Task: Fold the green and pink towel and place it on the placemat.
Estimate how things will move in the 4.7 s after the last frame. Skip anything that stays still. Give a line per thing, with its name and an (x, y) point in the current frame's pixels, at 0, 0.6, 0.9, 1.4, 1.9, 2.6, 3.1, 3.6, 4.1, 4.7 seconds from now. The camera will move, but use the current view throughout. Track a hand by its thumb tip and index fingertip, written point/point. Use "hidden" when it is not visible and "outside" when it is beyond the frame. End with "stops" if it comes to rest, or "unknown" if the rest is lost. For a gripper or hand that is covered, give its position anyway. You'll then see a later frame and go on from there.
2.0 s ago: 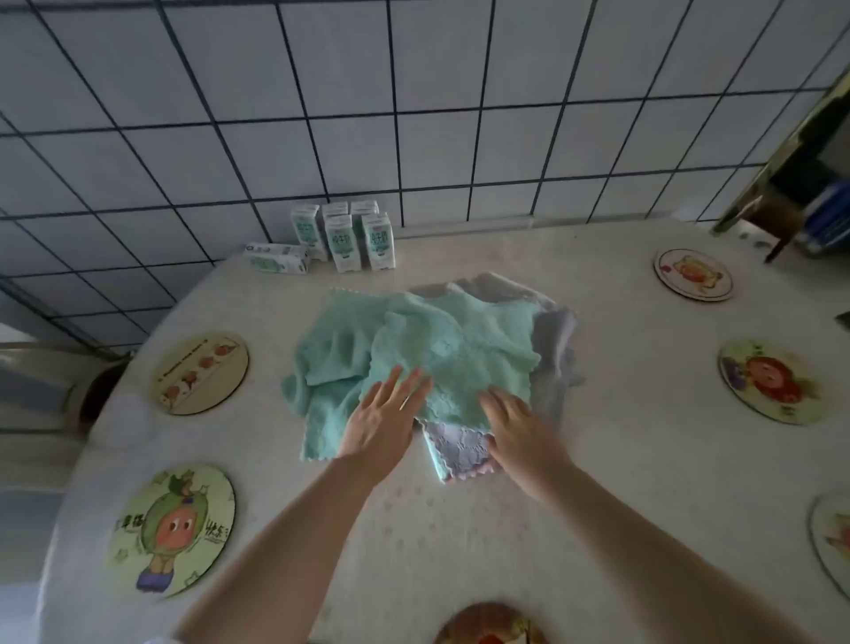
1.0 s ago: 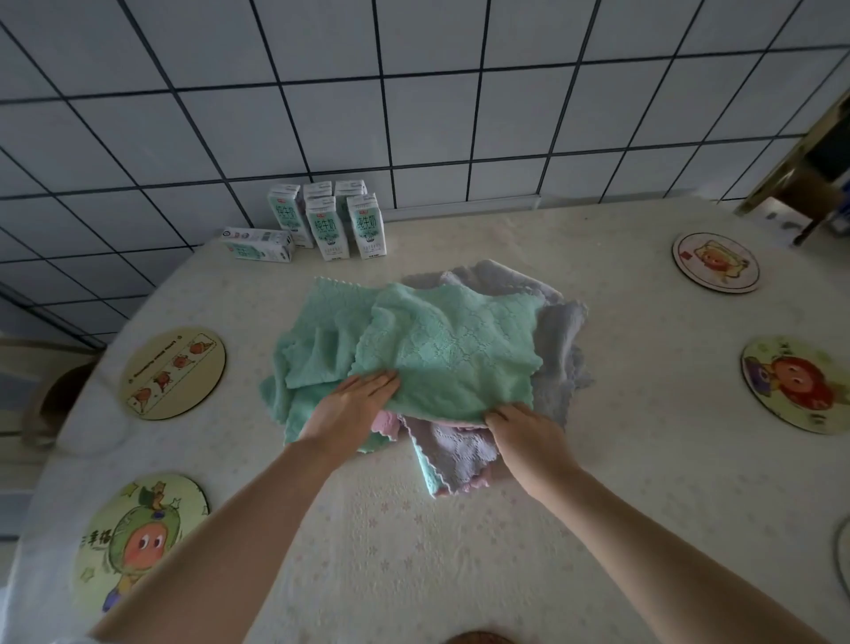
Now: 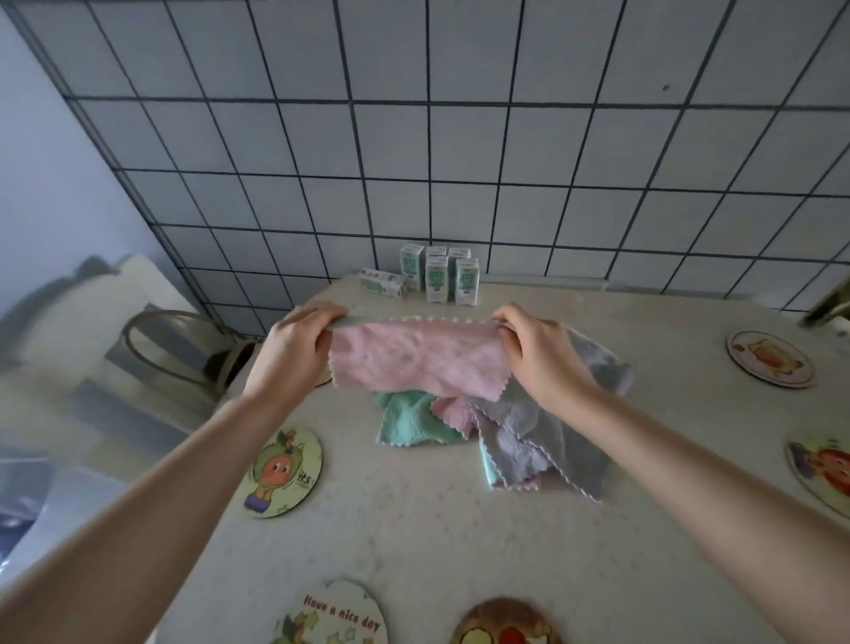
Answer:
green and pink towel: (418, 356) (325, 588) outside (348, 603) (358, 588) (360, 580) (354, 577) (357, 582) (355, 582) (333, 613)
left hand: (318, 328)/(337, 308) outside/(229, 633) outside (250, 580)/(259, 579) (279, 532)/(283, 537) (285, 513)/(280, 530) (318, 641)/(337, 601) outside/(285, 622) outside/(277, 612) outside
right hand: (502, 329)/(492, 321) outside/(393, 642) outside (458, 598)/(453, 603) (458, 561)/(463, 565) (458, 552)/(463, 571) (425, 636)/(413, 590) outside outside/(426, 643) outside

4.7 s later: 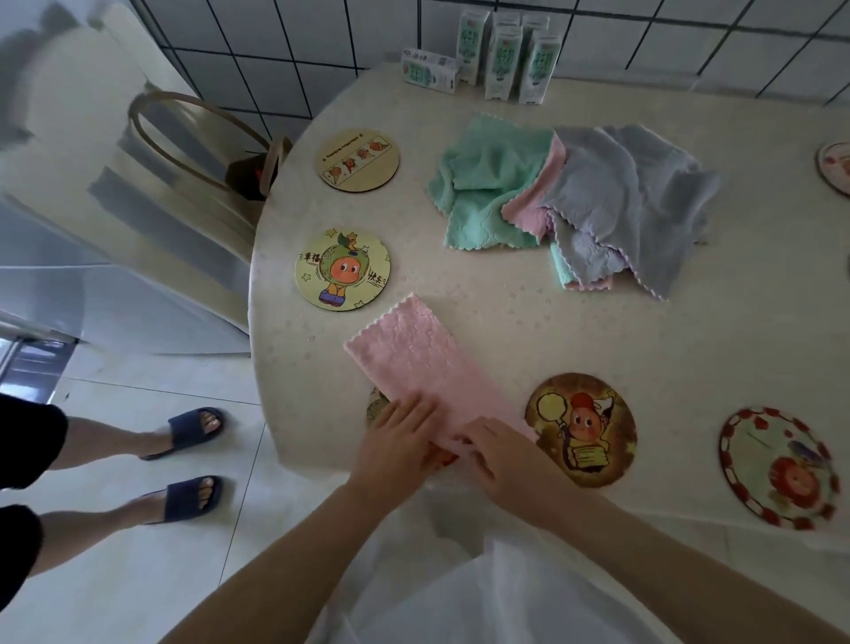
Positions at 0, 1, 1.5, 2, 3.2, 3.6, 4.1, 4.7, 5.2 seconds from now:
green and pink towel: (436, 374) (423, 389) (413, 363) (413, 363) (393, 246) (365, 156) (358, 167) (358, 156) (359, 150)
left hand: (446, 454)/(440, 416) (402, 418)/(410, 422) (383, 367)/(389, 392) (375, 368)/(377, 392) (362, 223)/(368, 219) (330, 141)/(325, 137) (327, 159)/(319, 157) (324, 170)/(319, 162) (452, 214)/(454, 203)
right hand: (464, 449)/(451, 436) (489, 411)/(452, 402) (445, 351)/(466, 361) (445, 349)/(461, 360) (418, 240)/(417, 242) (392, 124)/(395, 117) (384, 142)/(387, 140) (418, 151)/(417, 147) (525, 219)/(524, 213)

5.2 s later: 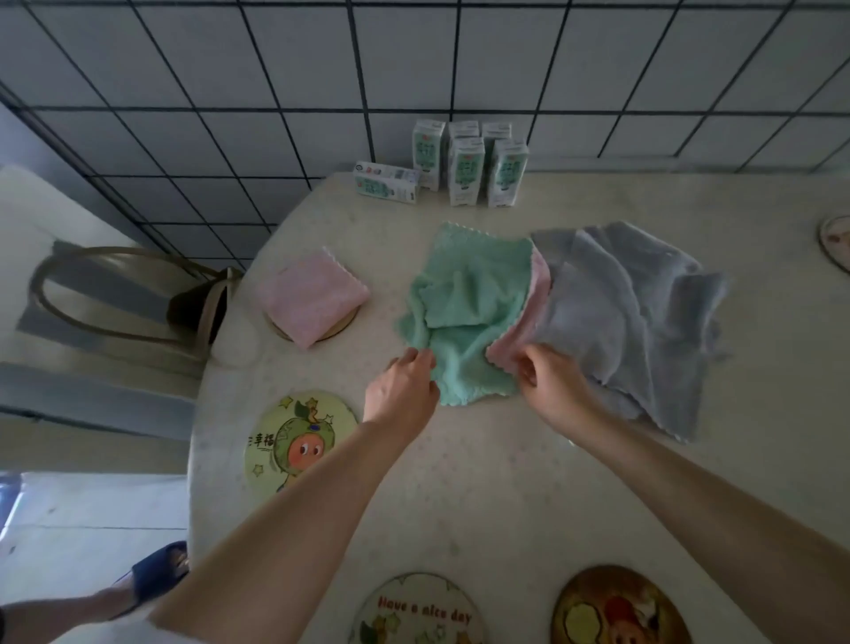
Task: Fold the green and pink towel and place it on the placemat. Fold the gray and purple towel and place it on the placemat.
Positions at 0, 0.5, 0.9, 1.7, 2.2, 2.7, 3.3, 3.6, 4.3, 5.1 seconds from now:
gray and purple towel: (632, 319) (616, 316) (621, 304) (614, 260) (440, 334) (405, 476) (419, 527) (422, 516) (420, 511) (418, 494)
left hand: (429, 378)/(431, 360) (574, 368)/(599, 333) (588, 345)/(591, 337) (574, 200)/(588, 183) (320, 402)/(343, 363) outside/(300, 613) outside (298, 543)/(303, 535) (307, 486)/(305, 488) (401, 636)/(410, 575)
right hand: (518, 372)/(515, 361) (626, 410)/(630, 383) (664, 352)/(657, 358) (769, 286)/(753, 293) (563, 403)/(539, 388) (497, 615)/(475, 608) (540, 628)/(552, 640) (539, 537)/(533, 538) (525, 485)/(524, 486) (474, 640)/(434, 582)

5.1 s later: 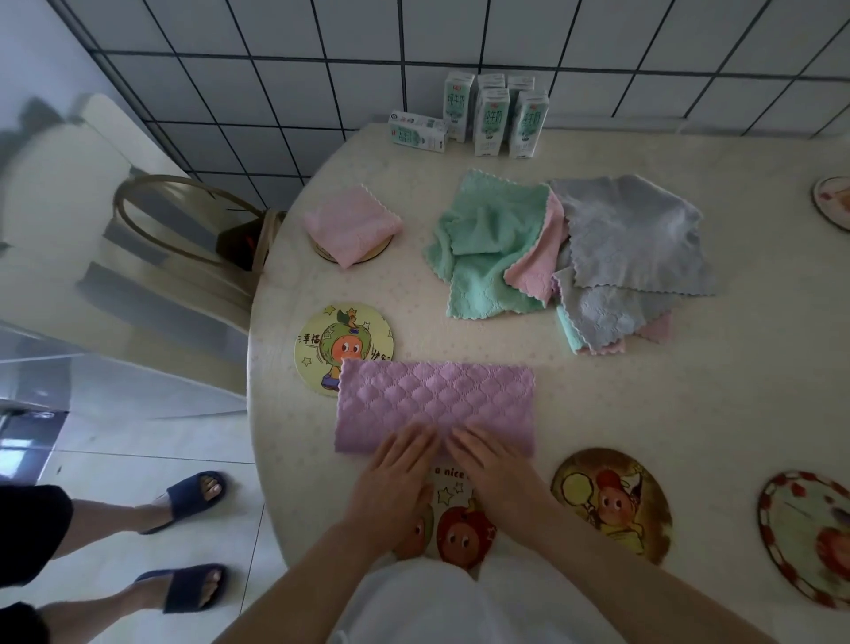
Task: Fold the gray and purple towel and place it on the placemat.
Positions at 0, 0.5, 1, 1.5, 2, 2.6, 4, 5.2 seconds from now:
gray and purple towel: (436, 405) (437, 411) (437, 409) (431, 437) (453, 486) (418, 456) (402, 442) (375, 396)
left hand: (426, 485)/(433, 445) (353, 489)/(353, 455) (357, 510)/(356, 461) (478, 511)/(462, 469) (481, 583)/(487, 526) (408, 483)/(420, 510) (423, 481)/(394, 460) (347, 407)/(351, 398)
right hand: (485, 495)/(453, 450) (539, 503)/(505, 463) (520, 470)/(502, 449) (502, 512)/(487, 506) (542, 491)/(490, 481) (474, 443)/(486, 443) (429, 437)/(443, 399) (410, 370)/(408, 377)

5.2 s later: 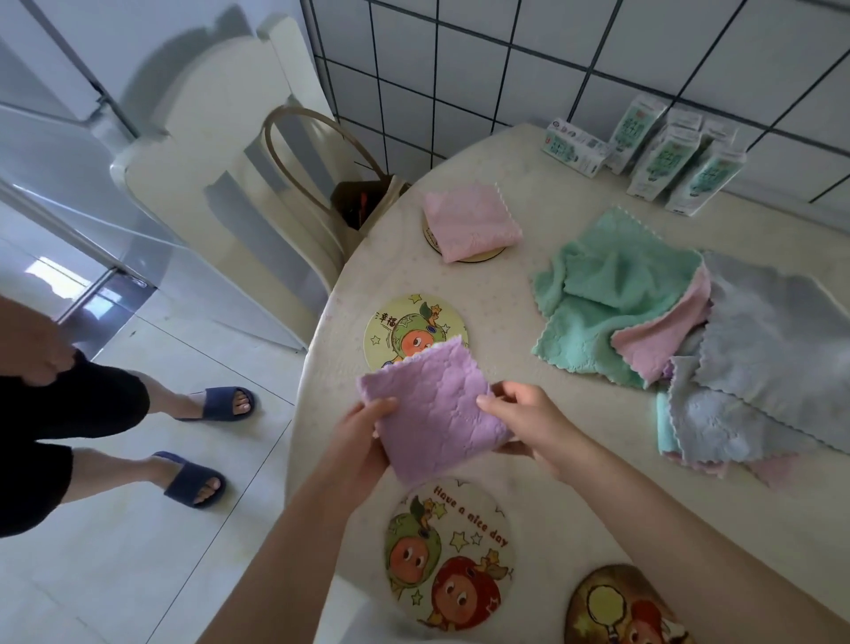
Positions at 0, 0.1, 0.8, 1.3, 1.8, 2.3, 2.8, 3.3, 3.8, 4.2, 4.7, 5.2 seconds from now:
gray and purple towel: (433, 409) (427, 383) (411, 344) (421, 339) (411, 338) stops
gray and purple towel: (777, 345) (777, 345) (777, 345) (777, 345) (777, 345) (767, 340) (766, 339) (833, 287) (749, 342) (606, 464) (549, 562) (548, 544)
left hand: (402, 407)/(407, 398) (396, 378)/(393, 371) (373, 335)/(357, 329) (424, 332)/(424, 308) (626, 367)/(636, 352) (743, 386)/(738, 373) (756, 348)/(756, 351) outside (704, 341)/(735, 321) (509, 527)/(536, 516) (428, 639)/(443, 640) (459, 524)/(458, 531)
right hand: (478, 398)/(473, 403) (476, 371)/(467, 369) (458, 339)/(468, 336) (557, 363)/(550, 354) (734, 409)/(730, 398) (780, 425)/(784, 400) (823, 448)/(818, 422) outside outside (724, 632)/(706, 605) outside (690, 632)/(689, 638)

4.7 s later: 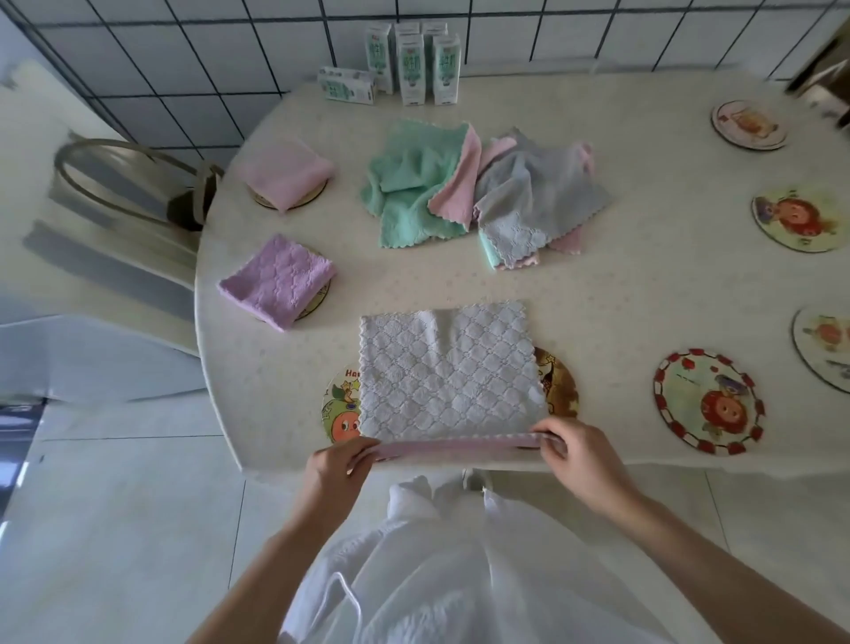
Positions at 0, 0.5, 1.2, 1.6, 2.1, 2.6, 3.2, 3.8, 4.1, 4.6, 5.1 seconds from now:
gray and purple towel: (449, 377) (449, 371) (445, 363) (446, 360) (444, 350) (446, 351) (445, 348) (448, 370) (448, 401) (452, 417) (429, 392)
left hand: (372, 458)/(381, 451) (364, 377)/(365, 382) (363, 328)/(363, 329) (363, 318)/(360, 326) (386, 371)/(389, 336) (403, 422)/(397, 380) (387, 437)/(374, 390) (483, 424)/(478, 389) (480, 451)/(490, 428) (447, 474)/(463, 438) (423, 429)/(423, 453)
right hand: (543, 444)/(534, 439) (537, 356)/(539, 360) (521, 313)/(525, 316) (518, 306)/(525, 313) (504, 356)/(497, 338) (529, 408)/(502, 381) (543, 390)/(519, 376) (516, 424)/(498, 418) (514, 410)/(496, 403) (526, 417)/(478, 411) (489, 402)/(487, 399)

